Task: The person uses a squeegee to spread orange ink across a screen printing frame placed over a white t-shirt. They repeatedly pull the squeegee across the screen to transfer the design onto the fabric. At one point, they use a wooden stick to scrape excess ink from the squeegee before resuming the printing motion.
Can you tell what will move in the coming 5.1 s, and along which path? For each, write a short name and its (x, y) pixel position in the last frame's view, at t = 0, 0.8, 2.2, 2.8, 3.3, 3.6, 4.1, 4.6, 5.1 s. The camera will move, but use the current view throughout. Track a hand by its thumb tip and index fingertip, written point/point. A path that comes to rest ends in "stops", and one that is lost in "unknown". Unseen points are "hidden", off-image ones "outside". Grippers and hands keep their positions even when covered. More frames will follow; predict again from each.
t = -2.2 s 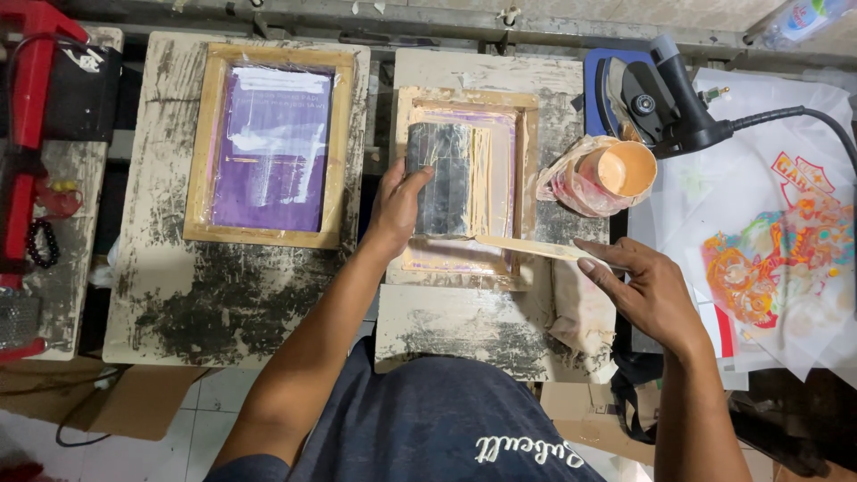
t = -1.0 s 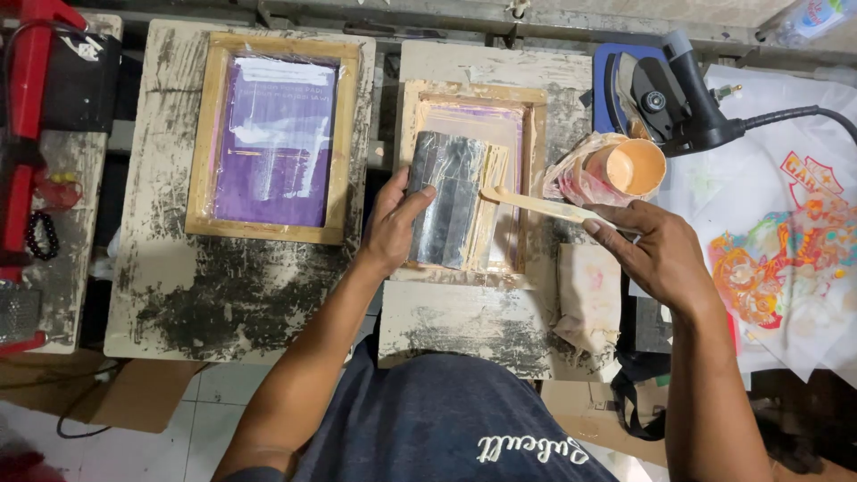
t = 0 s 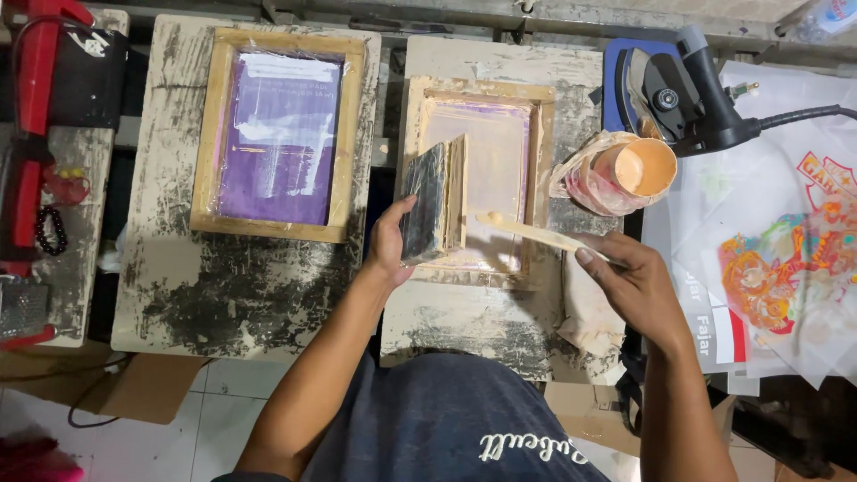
black ink-stained squeegee: (437, 202) (460, 203) (446, 218) (434, 198) (434, 191) (439, 191) (438, 193) (436, 191) (449, 191)
flat wooden ink stick: (542, 236) (547, 242) (519, 171) (506, 198) (519, 182) (531, 181) (500, 180) (514, 193) (551, 233)
left hand: (401, 203)/(409, 200) (420, 203)/(430, 194) (413, 217)/(423, 205) (402, 192)/(390, 186) (398, 193)/(405, 180) (416, 220)/(418, 186) (407, 191)/(409, 180) (406, 191)/(402, 181) (442, 188)/(409, 165)
right hand: (575, 251)/(568, 236) (581, 260)/(571, 242) (545, 199)/(546, 185) (511, 218)/(510, 205) (529, 219)/(532, 202) (541, 194)/(524, 209) (504, 242)/(514, 204) (511, 248)/(520, 219) (577, 279)/(569, 258)

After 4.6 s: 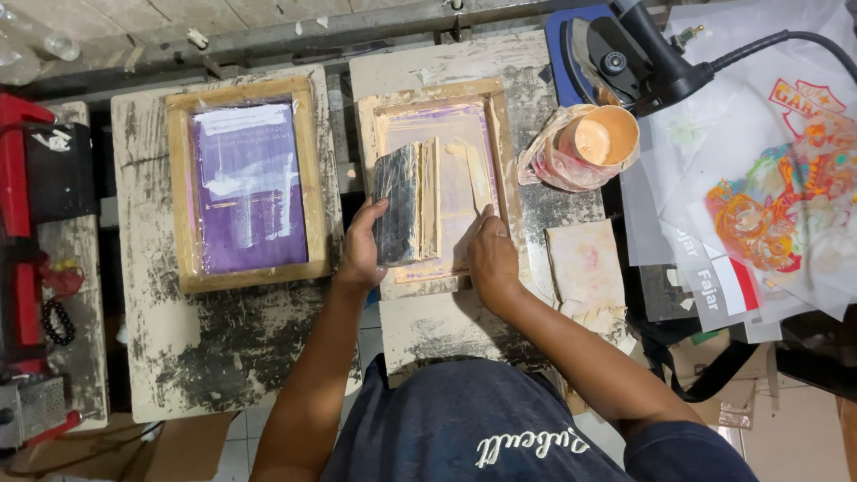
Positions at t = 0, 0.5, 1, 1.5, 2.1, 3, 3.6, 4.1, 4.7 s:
black ink-stained squeegee: (407, 204) (409, 204) (409, 202) (416, 201) (436, 227) (429, 219) (433, 214) (432, 217) (431, 229)
flat wooden ink stick: (481, 189) (518, 223) (524, 223) (548, 211) (549, 185) (540, 174) (537, 192) (540, 214) (555, 250)
left hand: (376, 210)/(372, 200) (399, 204)/(367, 187) (392, 206)/(361, 186) (430, 234)/(412, 213) (417, 239)/(412, 238) (408, 239)/(406, 232) (413, 231)/(414, 219) (428, 238)/(415, 224) (408, 298)/(428, 225)
right hand: (490, 244)/(492, 214) (553, 264)/(543, 244) (565, 247)/(549, 248) (590, 234)/(575, 229) (592, 209)/(580, 194) (580, 205)/(568, 186) (570, 223)/(561, 201) (582, 244)/(571, 223) (608, 274)/(590, 254)

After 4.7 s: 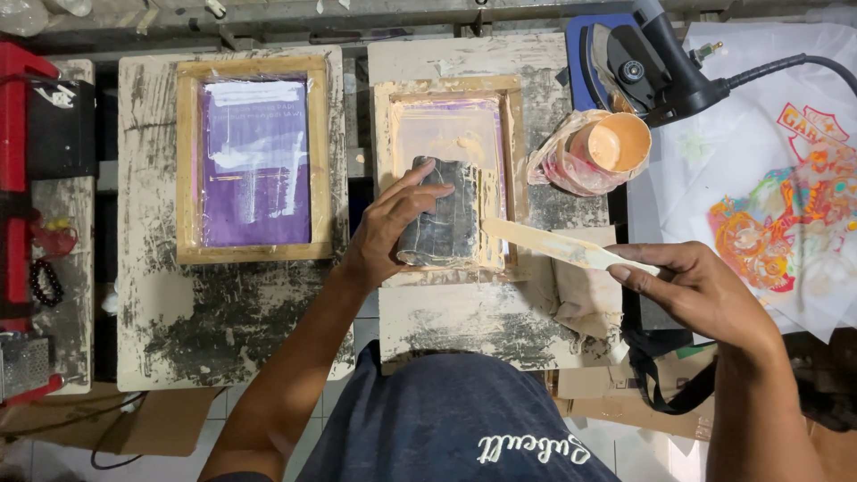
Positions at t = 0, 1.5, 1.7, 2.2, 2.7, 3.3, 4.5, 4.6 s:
black ink-stained squeegee: (449, 214) (391, 204) (376, 193) (370, 188) (371, 183) (426, 206) (420, 201) (420, 200)
flat wooden ink stick: (565, 248) (509, 184) (474, 187) (445, 191) (473, 229) (523, 187) (498, 226) (498, 228)
left hand: (422, 280)/(444, 211) (405, 208)/(378, 205) (381, 203)/(351, 197) (379, 196)/(345, 187) (386, 192)/(353, 181) (422, 208)/(405, 210) stops
right hand: (617, 274)/(600, 254) (542, 225)/(529, 205) (498, 226)/(488, 201) (459, 230)/(448, 197) (506, 270)/(489, 240) (559, 232)/(544, 221) (538, 275)/(524, 257) (536, 277)/(520, 259)

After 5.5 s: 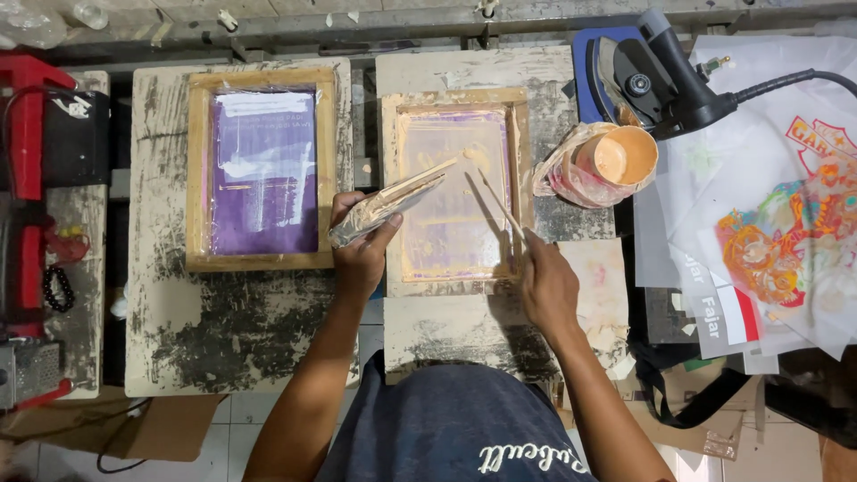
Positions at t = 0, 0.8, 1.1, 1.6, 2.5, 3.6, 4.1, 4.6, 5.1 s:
black ink-stained squeegee: (390, 204) (370, 201) (375, 200) (387, 199) (454, 232) (495, 140) (483, 135) (451, 148) (454, 164)
flat wooden ink stick: (505, 209) (451, 179) (454, 194) (561, 223) (626, 181) stops
left hand: (399, 214)/(370, 207) (384, 212)/(351, 198) (391, 210)/(360, 198) (393, 231)/(384, 226) (469, 223)/(447, 225) unknown
right hand: (533, 259)/(524, 235) (464, 235)/(460, 201) (468, 248)/(461, 217) (592, 266)/(581, 247) (471, 311)/(469, 238) (485, 178)/(510, 159) (486, 151)/(484, 161) (461, 165)/(463, 165) (476, 164)/(475, 173)

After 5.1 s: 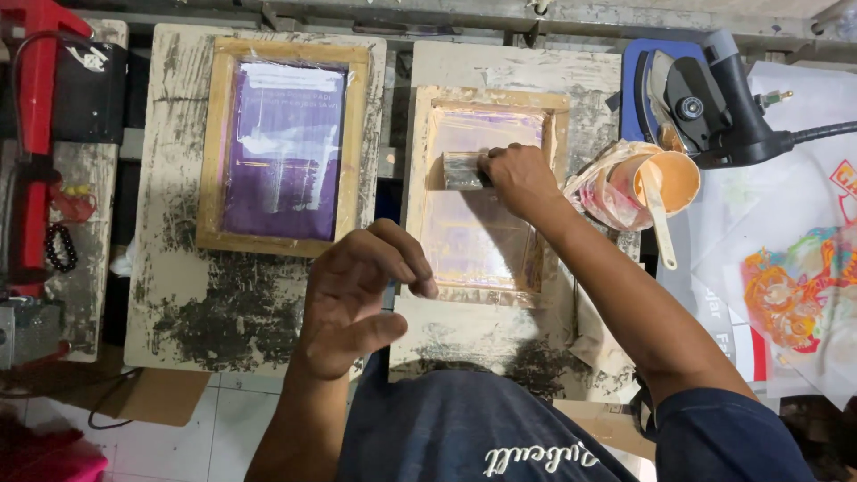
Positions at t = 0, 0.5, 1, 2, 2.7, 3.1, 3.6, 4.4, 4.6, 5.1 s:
black ink-stained squeegee: (479, 170) (488, 173) (493, 159) (491, 170) (483, 158) (489, 168) (483, 202) (495, 129) (491, 124) (486, 200)
left hand: (406, 322)/(404, 283) (418, 233)/(412, 227) (434, 242)/(429, 235) stops
right hand: (502, 173)/(499, 182) (496, 184)/(492, 174) (503, 168)/(502, 167) (503, 181)/(504, 175) (497, 168)/(492, 161) (500, 182)/(500, 177) (498, 209)/(497, 207) (510, 143)/(511, 138) (506, 137)/(507, 132) (507, 211)/(507, 204)

